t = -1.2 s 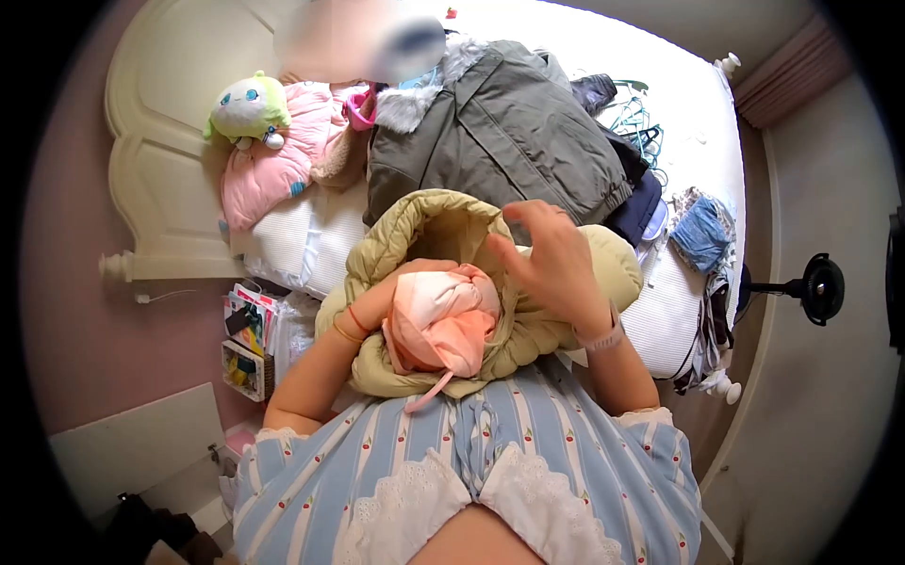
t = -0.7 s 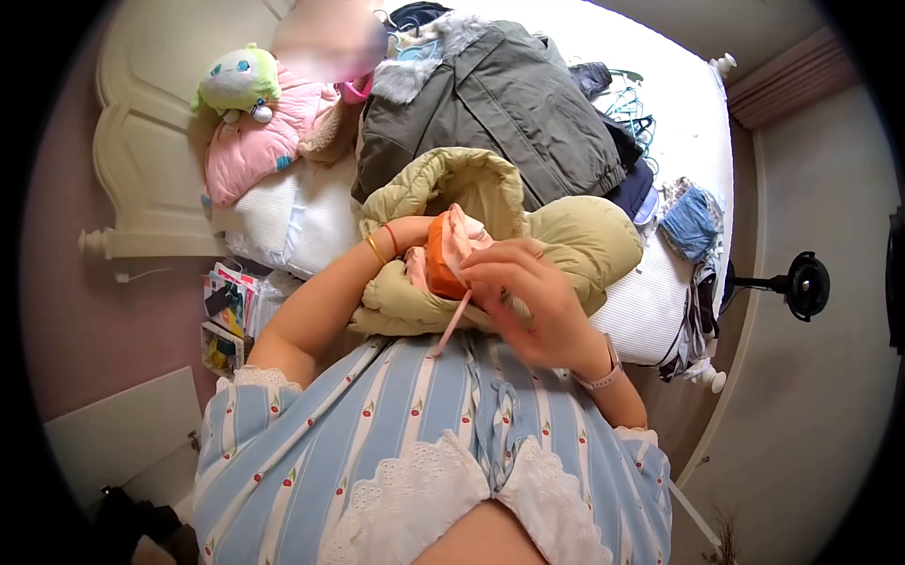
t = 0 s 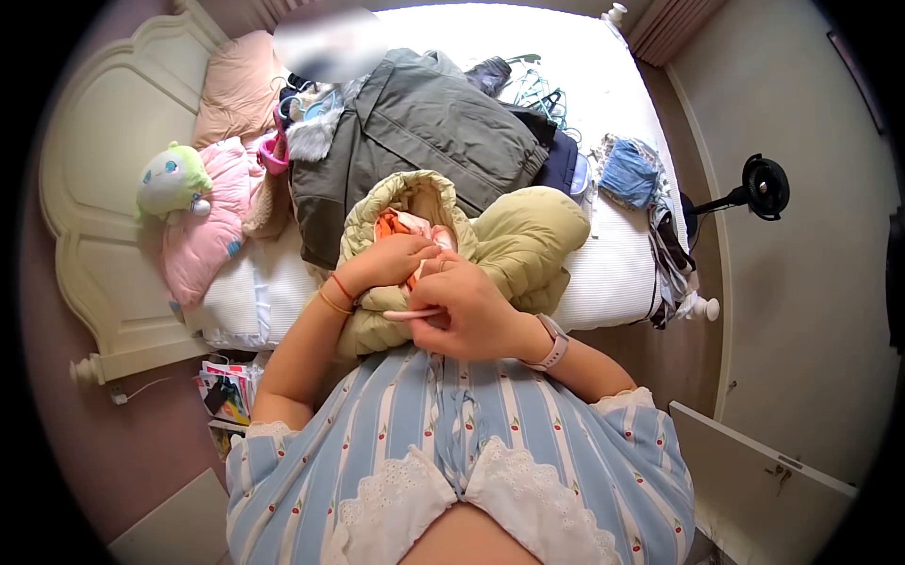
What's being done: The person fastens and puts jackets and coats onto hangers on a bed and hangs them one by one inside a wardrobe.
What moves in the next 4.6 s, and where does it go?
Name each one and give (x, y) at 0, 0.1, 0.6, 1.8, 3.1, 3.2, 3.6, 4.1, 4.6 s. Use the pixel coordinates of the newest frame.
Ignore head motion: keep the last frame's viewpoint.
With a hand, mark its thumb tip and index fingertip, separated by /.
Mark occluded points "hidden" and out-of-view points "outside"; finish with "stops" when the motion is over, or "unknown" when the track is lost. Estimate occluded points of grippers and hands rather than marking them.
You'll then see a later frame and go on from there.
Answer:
light green puffer jacket layered over a pink jacket on a pink hanger: (460, 261) (463, 255) (478, 241) (451, 246) (297, 419) (281, 423) (226, 471) outside (197, 546)
left hand: (431, 268)/(435, 262) (430, 253)/(435, 246) (465, 303)/(451, 276) (453, 298)/(444, 265) (270, 505)/(258, 503) (328, 498)/(319, 497) (433, 505)/(435, 501) outside (274, 563)/outside
right hand: (415, 317)/(427, 315) (422, 312)/(433, 308) (468, 315)/(462, 315) (599, 538)/(583, 535) (210, 384)/(208, 341) (177, 423)/(171, 372) (132, 532)/(103, 481) (195, 560)/(176, 535) (139, 530)/(135, 526)

